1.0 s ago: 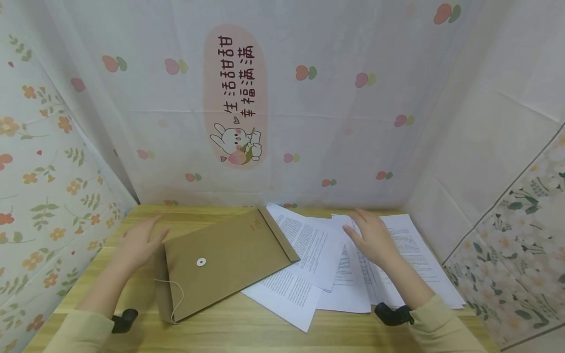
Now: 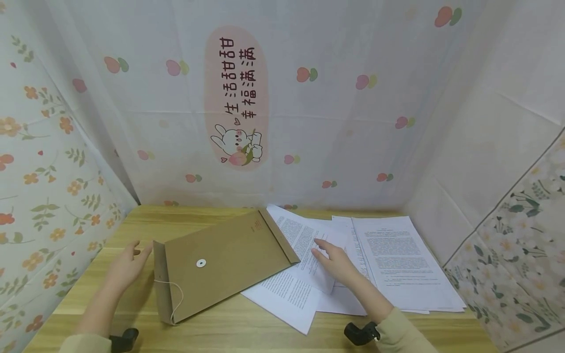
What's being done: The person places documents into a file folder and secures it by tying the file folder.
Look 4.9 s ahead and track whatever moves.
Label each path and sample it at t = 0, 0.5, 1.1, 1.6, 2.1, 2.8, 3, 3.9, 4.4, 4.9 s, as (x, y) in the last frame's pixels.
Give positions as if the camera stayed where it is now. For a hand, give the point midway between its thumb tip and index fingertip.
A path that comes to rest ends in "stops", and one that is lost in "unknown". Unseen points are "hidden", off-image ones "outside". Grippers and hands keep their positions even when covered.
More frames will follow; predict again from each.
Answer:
brown string-tie file folder: (226, 263) (226, 263) (226, 263) (227, 262) (222, 264) (222, 265) (225, 261) (237, 233) (236, 234) (233, 250)
right hand: (316, 246) (305, 247) (300, 248) (298, 245) (297, 245) (295, 248) (293, 244) (269, 251) (265, 263) (272, 260)

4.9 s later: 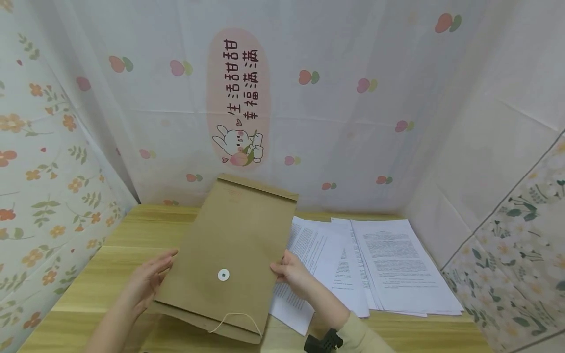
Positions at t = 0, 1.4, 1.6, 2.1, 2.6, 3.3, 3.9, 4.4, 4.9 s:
brown string-tie file folder: (233, 250) (201, 256) (193, 258) (176, 262) (166, 261) stops
left hand: (175, 255) (165, 262) (158, 268) (147, 276) (143, 280) (148, 291) (143, 300) unknown
right hand: (272, 260) (255, 267) (250, 271) (249, 269) (238, 266) (234, 262) (237, 264) (238, 262) (219, 279)

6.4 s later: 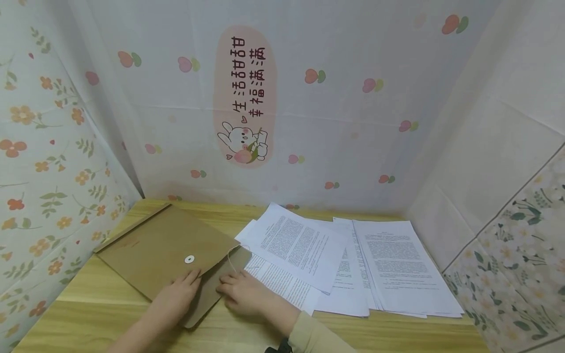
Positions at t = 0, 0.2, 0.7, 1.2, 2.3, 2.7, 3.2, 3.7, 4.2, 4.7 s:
left hand: (195, 289) (199, 289) (201, 294) (200, 294) (200, 294) (199, 291) (204, 296) (235, 289) (263, 275) (276, 270)
right hand: (223, 296) (223, 296) (228, 291) (230, 287) (243, 268) (229, 283) (233, 284) (265, 260) (311, 233) (328, 226)

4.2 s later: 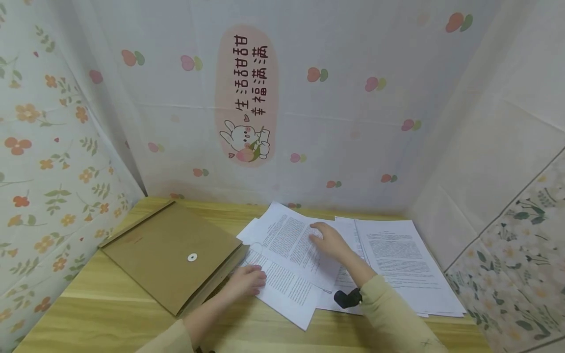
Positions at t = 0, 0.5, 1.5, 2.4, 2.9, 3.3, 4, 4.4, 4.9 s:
white two-column printed document: (301, 244) (301, 244) (300, 243) (294, 231) (299, 233) (301, 223) (337, 224) (342, 234) (321, 255)
left hand: (265, 273) (278, 268) (285, 263) (282, 249) (277, 240) (278, 234) (293, 245) (286, 234) (274, 238)
right hand: (312, 232) (330, 225) (334, 230) (341, 229) (349, 226) (358, 224) (378, 241) (385, 248) (374, 254)

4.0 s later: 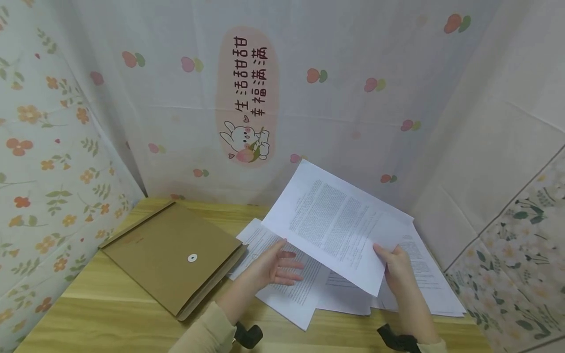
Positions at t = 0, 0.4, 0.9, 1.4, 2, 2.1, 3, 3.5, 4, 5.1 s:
white two-column printed document: (336, 224) (341, 233) (321, 254) (307, 260) (300, 266) (299, 267) (289, 279) (279, 283) (274, 277) (234, 275)
left hand: (293, 245) (286, 234) (273, 239) (256, 238) (225, 268) (222, 271) (214, 282) (213, 280) stops
right hand: (377, 241) (385, 248) (374, 254) (359, 269) (349, 278) (348, 279) (339, 288) (330, 289) (324, 283) (277, 285)

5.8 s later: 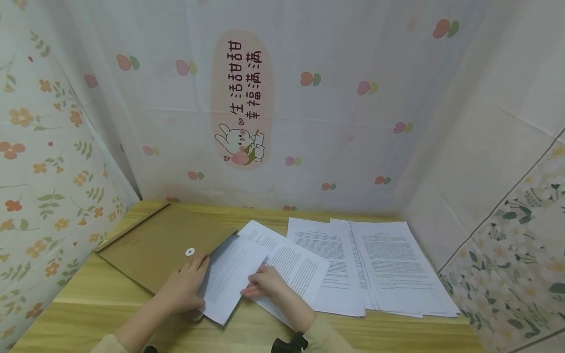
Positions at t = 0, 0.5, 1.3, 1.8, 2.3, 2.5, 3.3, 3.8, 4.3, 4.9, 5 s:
white two-column printed document: (221, 275) (215, 270) (215, 264) (213, 261) (213, 259) (213, 260) hidden hidden hidden hidden hidden
left hand: (206, 280) (206, 281) (207, 281) (202, 281) (201, 281) (202, 281) (203, 280) (221, 280) (236, 289) (243, 288) (244, 288)
right hand: (251, 281) (234, 277) (225, 266) (222, 262) (220, 262) (221, 262) (238, 254) (266, 244) (290, 240) (302, 243) (303, 244)

